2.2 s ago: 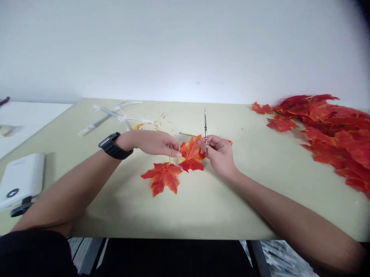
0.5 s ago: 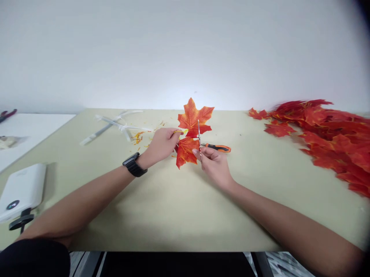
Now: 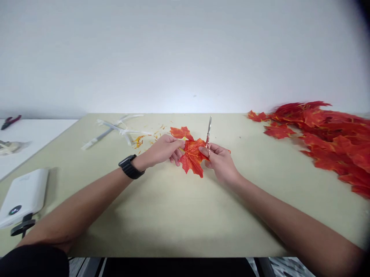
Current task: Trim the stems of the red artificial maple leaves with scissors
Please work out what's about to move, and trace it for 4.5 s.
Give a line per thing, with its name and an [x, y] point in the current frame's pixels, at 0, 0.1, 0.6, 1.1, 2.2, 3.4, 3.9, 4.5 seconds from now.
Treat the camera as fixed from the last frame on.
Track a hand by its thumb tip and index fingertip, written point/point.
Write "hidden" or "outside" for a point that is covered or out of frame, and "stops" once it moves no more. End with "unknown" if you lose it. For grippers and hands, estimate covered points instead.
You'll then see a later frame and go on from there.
red artificial maple leaf sprig: [190, 150] [187, 153] [173, 186] [175, 178] [168, 185] [163, 189] stops
metal scissors with copper handles: [208, 138] [204, 139] [190, 163] [191, 157] [191, 153] [193, 153] [193, 153] [191, 157]
left hand: [187, 143]/[183, 153] [185, 146]/[180, 157] [167, 188]/[145, 195] [191, 177]/[174, 174] [188, 167]/[187, 168] [188, 165]/[183, 160] [188, 167]/[186, 162] [190, 167]/[189, 172]
right hand: [199, 147]/[204, 154] [198, 148]/[202, 155] [187, 175]/[196, 176] [188, 167]/[193, 171] [186, 164]/[187, 165] [188, 165]/[194, 168] [189, 163]/[193, 169] [189, 166]/[197, 171]

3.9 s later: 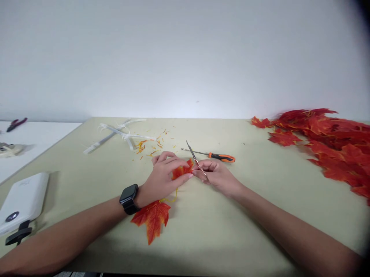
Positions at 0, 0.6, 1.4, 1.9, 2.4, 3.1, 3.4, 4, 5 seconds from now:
red artificial maple leaf sprig: [163, 197] [164, 200] [169, 198] [166, 194] [164, 188] stops
metal scissors with copper handles: [196, 160] [195, 164] [195, 159] [205, 149] [190, 164] [192, 164] [192, 165] [190, 165] [188, 165]
left hand: [191, 175]/[189, 169] [193, 175]/[192, 180] [188, 170]/[187, 177] [184, 164]/[182, 172] [179, 161]/[179, 165] [178, 160]/[178, 164] [177, 161]/[179, 165] [178, 161]/[180, 166] [179, 162]/[182, 167]
right hand: [192, 171]/[196, 176] [193, 174]/[201, 179] [192, 170]/[202, 174] [199, 160]/[210, 166] [193, 176]/[202, 176] [195, 175]/[203, 176] [195, 175]/[203, 177] [193, 175]/[203, 179] [192, 176]/[204, 181]

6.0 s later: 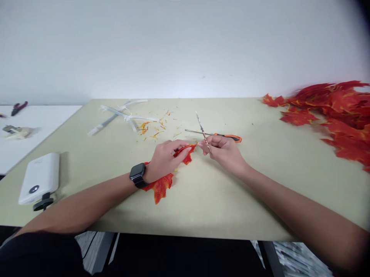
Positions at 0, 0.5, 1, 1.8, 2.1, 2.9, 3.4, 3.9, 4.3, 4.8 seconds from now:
metal scissors with copper handles: [204, 135] [203, 135] [205, 133] [207, 129] [208, 129] [209, 132] [194, 145] stops
left hand: [189, 149]/[190, 149] [192, 156]/[193, 154] [198, 158]/[196, 140] [191, 144]/[190, 146] [191, 144]/[189, 145] [187, 141]/[187, 142] [184, 138]/[181, 141] [183, 137]/[181, 141] [183, 139]/[182, 141] [187, 142]/[188, 143]
right hand: [198, 143]/[204, 150] [197, 147]/[205, 153] [199, 149]/[208, 152] [203, 135]/[206, 147] [206, 134]/[208, 147] [202, 141]/[210, 153] [192, 152]/[202, 159] [193, 156]/[201, 160] stops

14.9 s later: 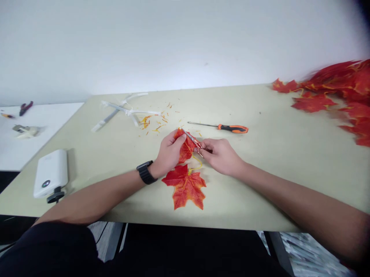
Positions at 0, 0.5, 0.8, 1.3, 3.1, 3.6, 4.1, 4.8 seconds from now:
red artificial maple leaf sprig: [184, 167] [181, 169] [177, 173] [181, 154] hidden hidden hidden hidden
metal scissors with copper handles: [194, 141] [209, 123] [206, 125] [218, 117] hidden hidden [366, 48] [268, 97]
left hand: [187, 134]/[188, 138] [194, 135]/[187, 140] [201, 147]/[192, 145] [193, 136]/[188, 128] [184, 128]/[185, 128] [183, 131]/[187, 129] [194, 149]/[206, 140] [197, 167]/[183, 171]
right hand: [200, 150]/[203, 156] [204, 132]/[215, 144] [202, 136]/[210, 147] [208, 130]/[219, 138] unknown

